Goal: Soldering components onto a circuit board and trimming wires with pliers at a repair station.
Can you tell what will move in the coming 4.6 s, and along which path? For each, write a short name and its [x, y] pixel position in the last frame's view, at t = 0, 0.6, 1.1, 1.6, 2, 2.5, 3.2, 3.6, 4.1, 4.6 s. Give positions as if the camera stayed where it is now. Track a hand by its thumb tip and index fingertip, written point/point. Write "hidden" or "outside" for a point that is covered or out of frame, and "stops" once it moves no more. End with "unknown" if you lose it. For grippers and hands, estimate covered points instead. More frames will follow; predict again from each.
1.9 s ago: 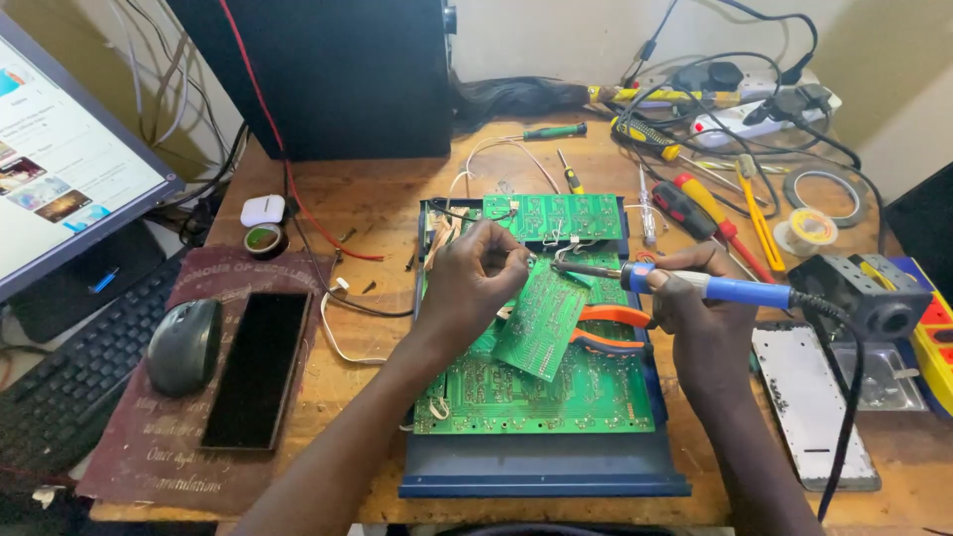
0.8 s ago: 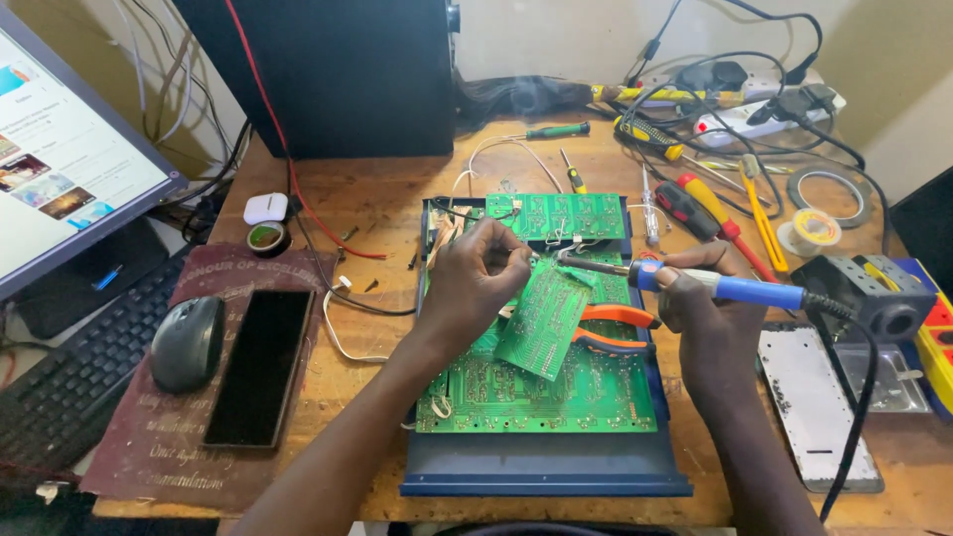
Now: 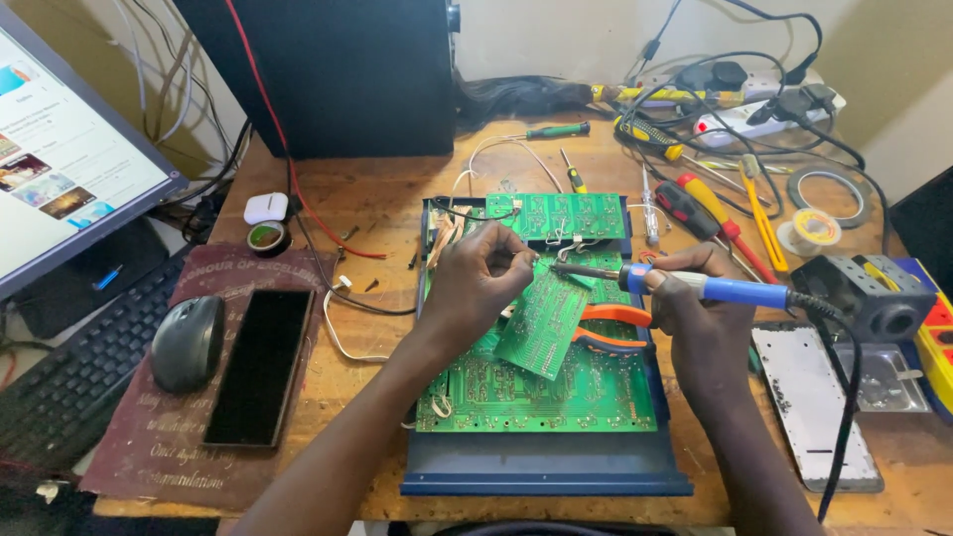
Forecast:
blue soldering iron: [675, 284] [685, 282] [674, 283] [687, 283] [688, 283] [672, 270] [658, 263] [721, 293] [703, 322] [699, 322]
left hand: [522, 259]/[519, 262] [529, 259]/[522, 262] [531, 259]/[524, 261] [531, 262]/[524, 262] [529, 256]/[522, 258] [532, 275]/[525, 251] [556, 285]/[543, 280] [560, 287]/[546, 288] [550, 274]/[554, 261] [551, 275]/[548, 266]
right hand: [652, 276]/[655, 271] [662, 270]/[665, 265] [656, 276]/[657, 269] [667, 272]/[669, 266] [667, 272]/[668, 267] [648, 267]/[667, 244] [611, 285]/[658, 239] [712, 295]/[730, 288] [692, 322]/[704, 319] [688, 321]/[700, 319]

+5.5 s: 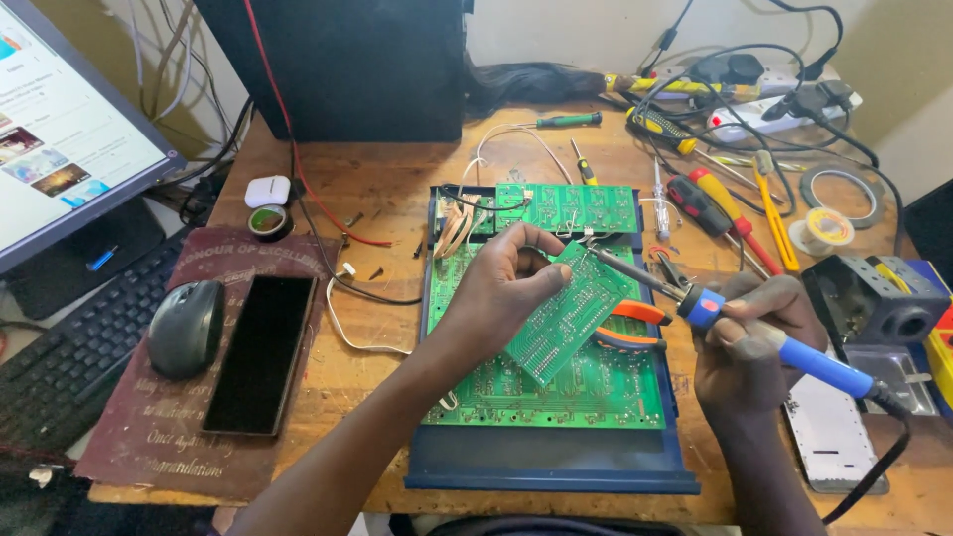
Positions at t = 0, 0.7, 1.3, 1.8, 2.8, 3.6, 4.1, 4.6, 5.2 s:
blue soldering iron: [730, 323] [803, 306] outside [901, 370] [719, 354] [740, 353] [729, 353] [886, 327] [882, 362]
left hand: [568, 270]/[561, 257] [558, 264]/[552, 256] [576, 278]/[569, 269] stops
right hand: [722, 324]/[733, 318] [799, 305]/[810, 298] outside [900, 363]/[908, 375] [707, 349]/[715, 345] [737, 350]/[742, 345] [721, 348]/[728, 344] [875, 319]/[898, 320] [876, 351]/[898, 362]

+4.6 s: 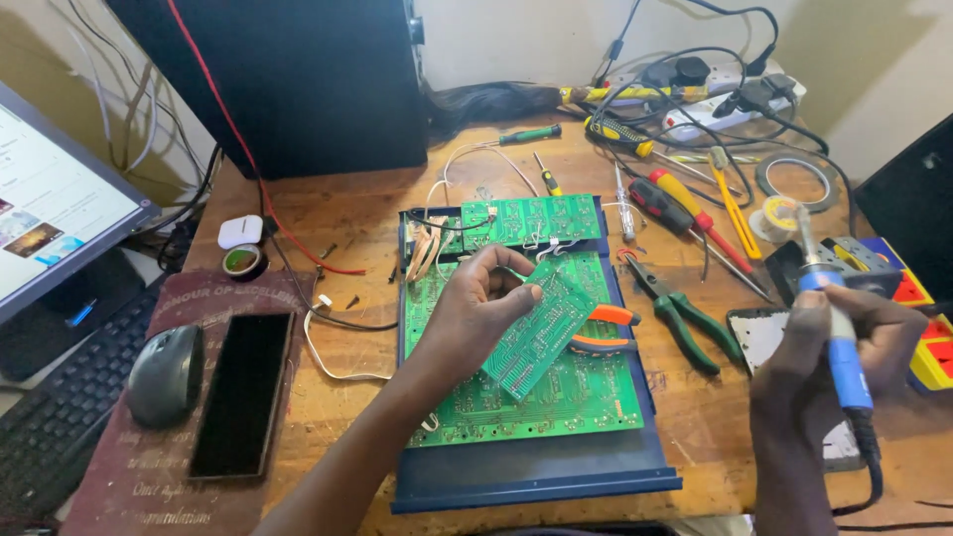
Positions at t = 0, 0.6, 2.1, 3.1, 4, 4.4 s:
blue soldering iron: [828, 304] [834, 337] [692, 350] [685, 350] [705, 350] [731, 331]
right hand: [815, 297]/[839, 296] [824, 328]/[846, 336] [680, 351]/[689, 345] [674, 351]/[682, 345] [695, 345]/[703, 340] [726, 328]/[736, 327]

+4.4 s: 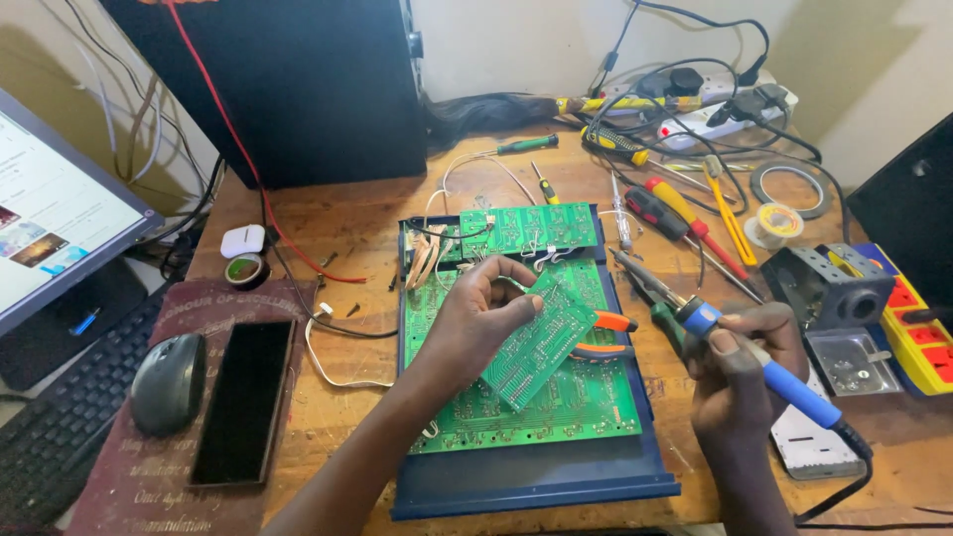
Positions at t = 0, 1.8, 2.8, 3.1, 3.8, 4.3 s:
blue soldering iron: [724, 337] outside [902, 357] stops
small green circuit board: [538, 341] [543, 342] [551, 349] [547, 346] [543, 348] [526, 325]
green-handled needle-nose pliers: [667, 320] [667, 320] [667, 320] [673, 312] [682, 320] [712, 318]
left hand: [540, 297]/[534, 290] [548, 307]/[542, 295] [558, 310]/[551, 303] [551, 310]/[547, 299] [550, 311]/[546, 299] [524, 285]/[520, 272]
right hand: [720, 333]/[729, 333] outside [713, 327]/[728, 305] [664, 331]/[685, 301] [671, 325]/[660, 292] [687, 314]/[700, 272]

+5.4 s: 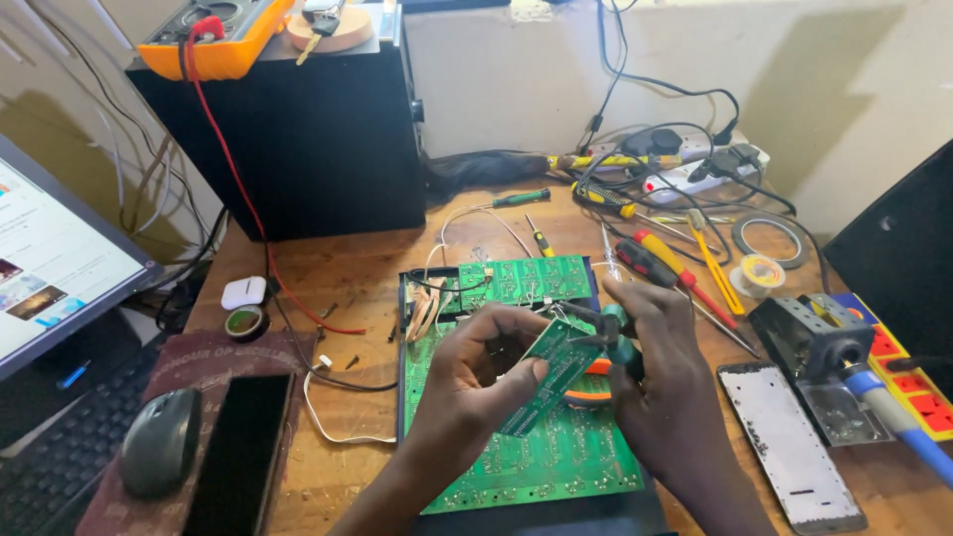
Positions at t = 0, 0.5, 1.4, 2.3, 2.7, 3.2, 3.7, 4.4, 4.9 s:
small green circuit board: [545, 375] [550, 394] [562, 430] [558, 457] [558, 445] [556, 451] [551, 427] [545, 403] [543, 399]
green-handled needle-nose pliers: [614, 331] [619, 354] [620, 361] [621, 386] [613, 373] [610, 376] [675, 334] [649, 339] [642, 336]
left hand: [545, 367]/[549, 338] [555, 399]/[563, 367] [563, 401]/[576, 371] [566, 424]/[580, 385] [560, 412]/[572, 378] [560, 416]/[576, 381] [554, 396]/[563, 368] [544, 384]/[559, 353] [546, 385]/[559, 355]
right hand: [621, 368]/[608, 281] [623, 374]/[603, 296] [639, 362]/[608, 314] [592, 362]/[622, 367] [584, 368]/[591, 341] [593, 375]/[582, 333] [620, 346]/[615, 335] [596, 347]/[592, 350] [598, 342]/[601, 356]

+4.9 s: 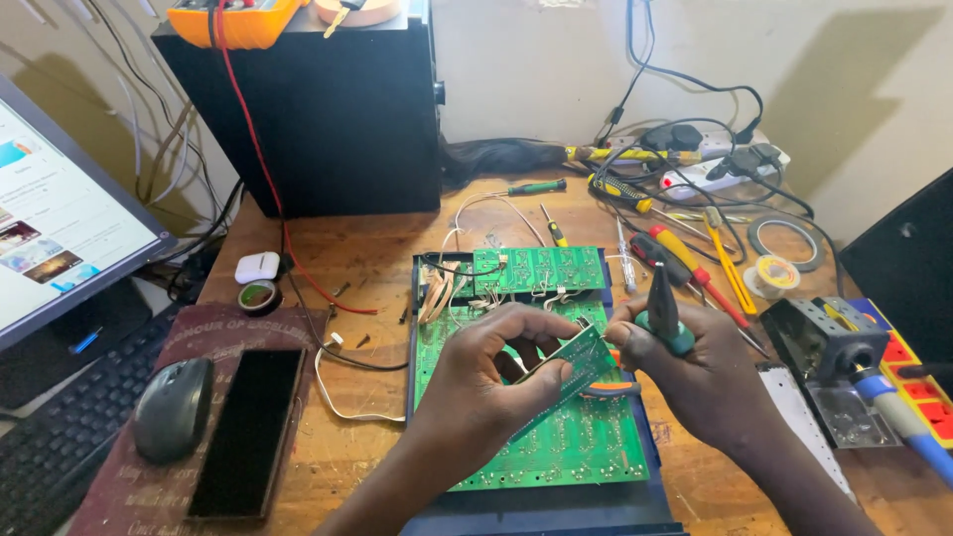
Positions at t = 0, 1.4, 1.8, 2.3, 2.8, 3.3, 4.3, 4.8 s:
small green circuit board: [560, 383] [559, 389] [559, 387] [563, 388] [572, 405] [580, 416] [584, 432] [582, 439]
green-handled needle-nose pliers: [664, 325] [662, 348] [659, 356] [680, 342] [667, 328] [625, 329] [638, 334] [639, 340]
left hand: [567, 368]/[581, 339] [567, 363]/[578, 339] [567, 366]/[580, 339] [563, 356]/[574, 331] [571, 362]/[580, 327] [585, 375]/[597, 344] [575, 405]/[611, 349] [575, 407]/[617, 355]
right hand: [617, 330]/[617, 344] [593, 368]/[615, 339] [589, 359]/[609, 343] [626, 342]/[615, 306] [675, 334]/[644, 292] [621, 322]/[613, 262] [619, 315]/[625, 286] [621, 312]/[626, 293]

